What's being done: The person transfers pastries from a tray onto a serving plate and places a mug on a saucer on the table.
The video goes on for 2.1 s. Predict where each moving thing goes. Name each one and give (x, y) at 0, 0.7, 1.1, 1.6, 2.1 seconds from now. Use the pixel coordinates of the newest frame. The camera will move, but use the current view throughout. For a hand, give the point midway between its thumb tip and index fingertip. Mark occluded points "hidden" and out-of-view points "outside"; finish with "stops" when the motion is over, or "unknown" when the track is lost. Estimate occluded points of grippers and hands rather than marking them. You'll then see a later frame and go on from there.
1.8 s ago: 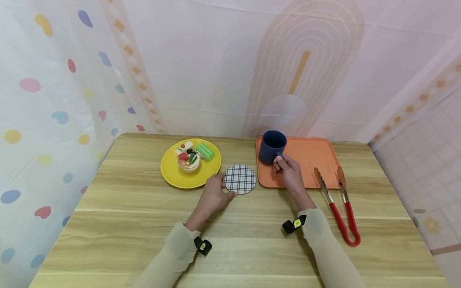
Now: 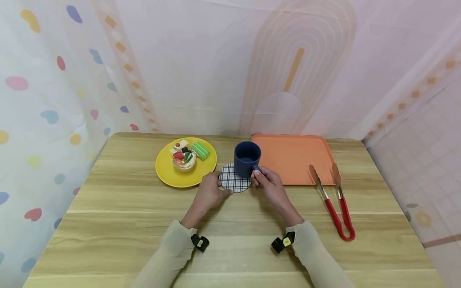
dark blue mug: (246, 158) (238, 164) stops
left hand: (219, 186) (219, 187) (219, 186) (218, 185) (213, 179)
right hand: (243, 174) (235, 180) (234, 182) (233, 181) (245, 180)

